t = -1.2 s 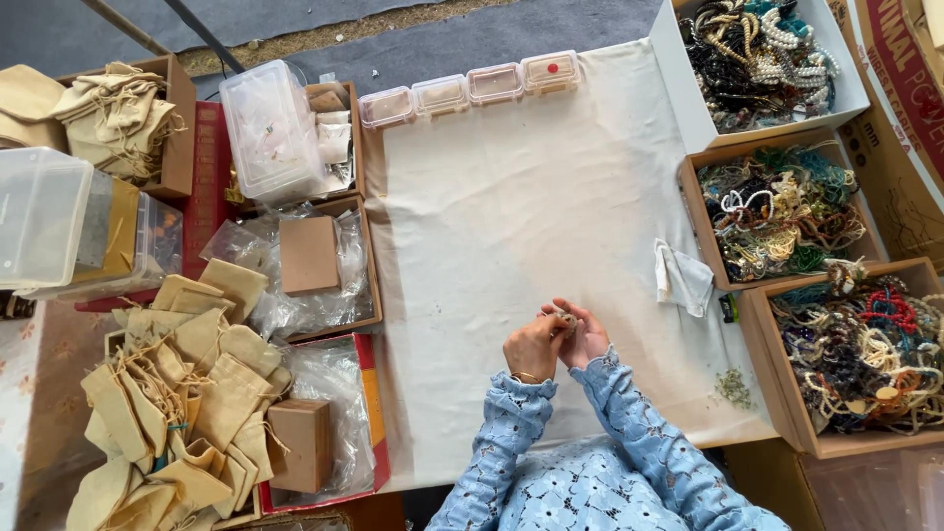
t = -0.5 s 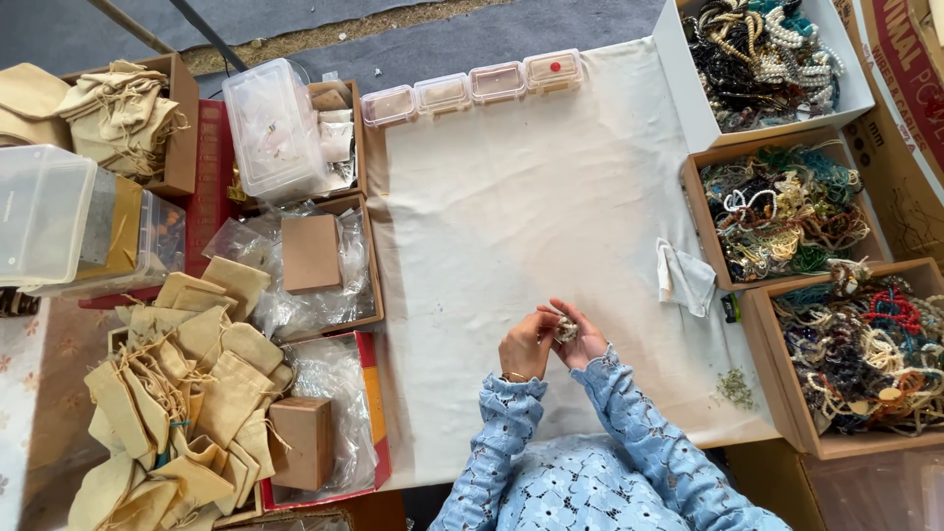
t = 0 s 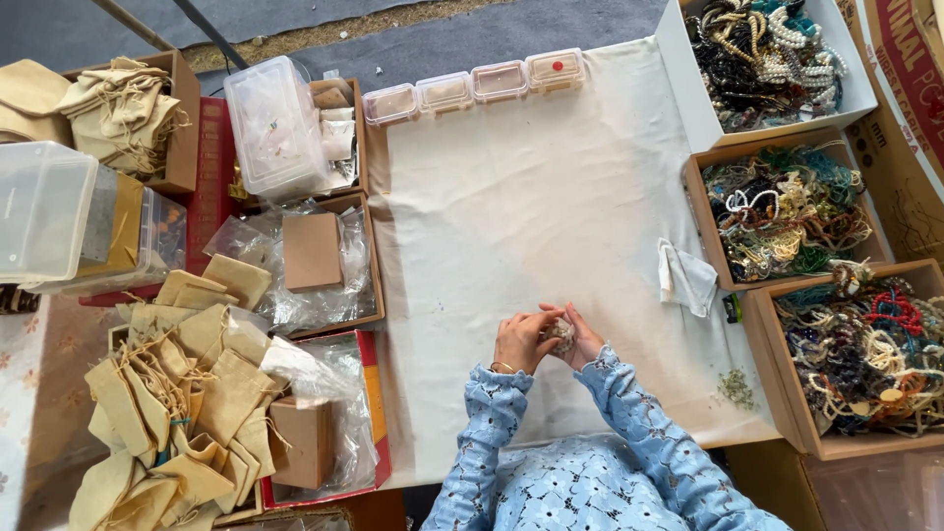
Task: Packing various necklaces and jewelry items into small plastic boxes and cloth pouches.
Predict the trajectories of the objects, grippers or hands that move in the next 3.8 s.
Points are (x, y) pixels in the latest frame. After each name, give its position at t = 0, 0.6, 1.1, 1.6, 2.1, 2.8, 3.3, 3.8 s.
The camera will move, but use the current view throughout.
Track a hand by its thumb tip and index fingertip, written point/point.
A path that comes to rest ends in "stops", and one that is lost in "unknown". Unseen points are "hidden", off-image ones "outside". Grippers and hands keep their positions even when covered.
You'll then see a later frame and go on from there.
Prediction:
coiled cream bead necklace: (562, 333) (553, 329) (539, 287) (534, 269) stops
left hand: (557, 341)/(559, 310) (547, 330)/(530, 311) (546, 289)/(523, 280) (537, 277)/(525, 261) (537, 288)/(537, 259) (535, 287)/(527, 259) stops
right hand: (572, 301)/(541, 304) (567, 304)/(542, 313) (577, 307)/(564, 310) stops

